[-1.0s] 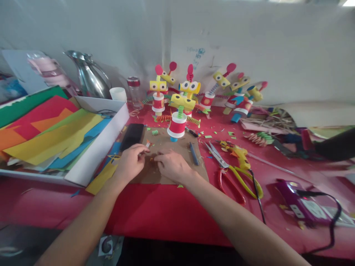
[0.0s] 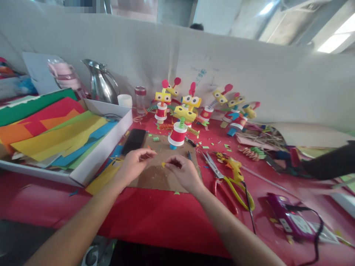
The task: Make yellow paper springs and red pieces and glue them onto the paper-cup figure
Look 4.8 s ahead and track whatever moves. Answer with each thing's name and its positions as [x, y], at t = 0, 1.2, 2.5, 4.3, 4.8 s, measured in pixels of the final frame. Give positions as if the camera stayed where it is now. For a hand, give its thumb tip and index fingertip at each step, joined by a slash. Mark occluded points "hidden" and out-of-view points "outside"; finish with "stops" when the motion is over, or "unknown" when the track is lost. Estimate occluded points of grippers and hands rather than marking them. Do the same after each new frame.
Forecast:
small yellow paper roll: [164, 164] [178, 161] [170, 153] stops
yellow hot glue gun: [233, 166] [233, 166] [242, 155] hidden [213, 162]
left hand: [154, 158]/[157, 155] [179, 163]/[177, 157] [167, 155]/[169, 150] stops
right hand: [165, 164]/[165, 165] [185, 159]/[182, 161] [229, 167]/[235, 160] unknown

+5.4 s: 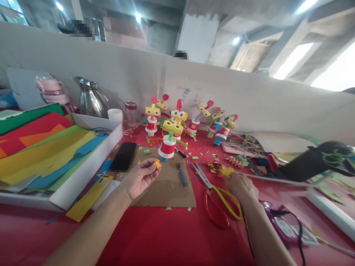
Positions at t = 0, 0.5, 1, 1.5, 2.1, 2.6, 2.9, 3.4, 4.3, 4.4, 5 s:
small yellow paper roll: [158, 164] [162, 170] [165, 172] [165, 173] [166, 169] [165, 170] [166, 173] [164, 169] [167, 170] [168, 171] [164, 167]
left hand: [158, 165]/[156, 161] [161, 170]/[161, 167] [163, 171]/[163, 168] [164, 172]/[165, 169] [167, 172]/[166, 169] [164, 173]/[164, 172] [165, 174]/[166, 174] [165, 170]/[163, 168] [167, 173]/[163, 167] [166, 174]/[163, 168] [166, 170]/[166, 165]
right hand: [222, 172]/[226, 176] [165, 176]/[163, 164] [168, 175]/[166, 172] [170, 174]/[167, 173] [170, 170]/[169, 170] [167, 174]/[166, 171] [168, 175]/[167, 174] [170, 173]/[165, 171] [168, 171]/[167, 170] [169, 172]/[168, 173] [168, 171]/[165, 169]

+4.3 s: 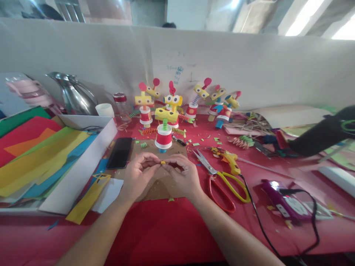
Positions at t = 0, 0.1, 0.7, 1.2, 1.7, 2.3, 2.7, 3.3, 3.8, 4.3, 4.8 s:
small yellow paper roll: [163, 163] [165, 164] [160, 161] [162, 163] [160, 162] [163, 162] [160, 163] [164, 161] [176, 152] [160, 172] [162, 173]
left hand: [163, 166]/[158, 161] [163, 167]/[159, 162] [161, 163]/[162, 158] [159, 161]/[163, 162] [158, 162]/[157, 161] [161, 163]/[156, 164] [159, 163]/[155, 164] [160, 162]/[158, 165] [145, 131]/[139, 122] [155, 102]/[152, 104] [154, 119]/[149, 107]
right hand: [165, 164]/[163, 163] [166, 165]/[164, 166] [164, 164]/[161, 162] [164, 165]/[160, 160] [162, 168]/[161, 157] [163, 166]/[163, 155] [161, 169]/[160, 161] [165, 166]/[163, 160] [175, 155]/[176, 146] [164, 174]/[157, 169] [171, 174]/[159, 167]

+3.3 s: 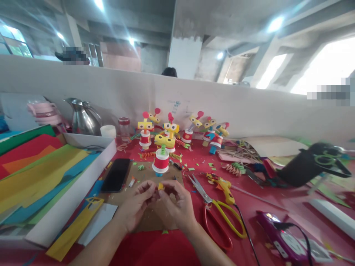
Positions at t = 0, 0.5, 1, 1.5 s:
small yellow paper roll: [161, 187] [172, 177] [156, 198] [158, 200]
left hand: [157, 188]/[155, 190] [146, 156]/[141, 147] [156, 130]/[153, 130] [154, 144]/[150, 134]
right hand: [161, 192]/[160, 185] [172, 181]/[173, 171] [159, 201]/[153, 195] [166, 201]/[155, 192]

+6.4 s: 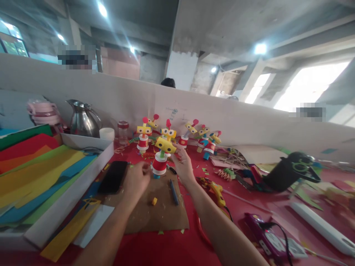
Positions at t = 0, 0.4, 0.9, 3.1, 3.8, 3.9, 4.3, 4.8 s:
left hand: [150, 168]/[149, 163] [157, 145]/[156, 148] [156, 149]/[154, 149] [167, 172]/[160, 160] stops
right hand: [171, 153]/[172, 143] [172, 151]/[171, 141] [161, 201]/[158, 190] [167, 153]/[165, 154] [168, 152]/[167, 145] [169, 152]/[168, 145] [170, 151]/[168, 146] [170, 151]/[168, 150]

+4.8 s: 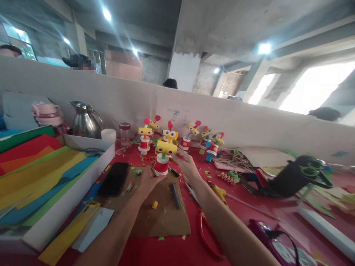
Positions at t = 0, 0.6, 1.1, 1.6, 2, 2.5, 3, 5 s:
yellow hot glue gun: [220, 192] [220, 192] [217, 189] [219, 186] [214, 155] [190, 146] [188, 145] hidden
left hand: [166, 175]/[161, 163] [159, 148]/[156, 144] [161, 151]/[158, 151] [158, 151]/[157, 151] stops
right hand: [171, 154]/[169, 152] [173, 152]/[171, 153] [214, 186]/[215, 183] [217, 190]/[219, 194] [209, 160]/[209, 163] [187, 152]/[191, 154] [186, 152]/[189, 153] unknown

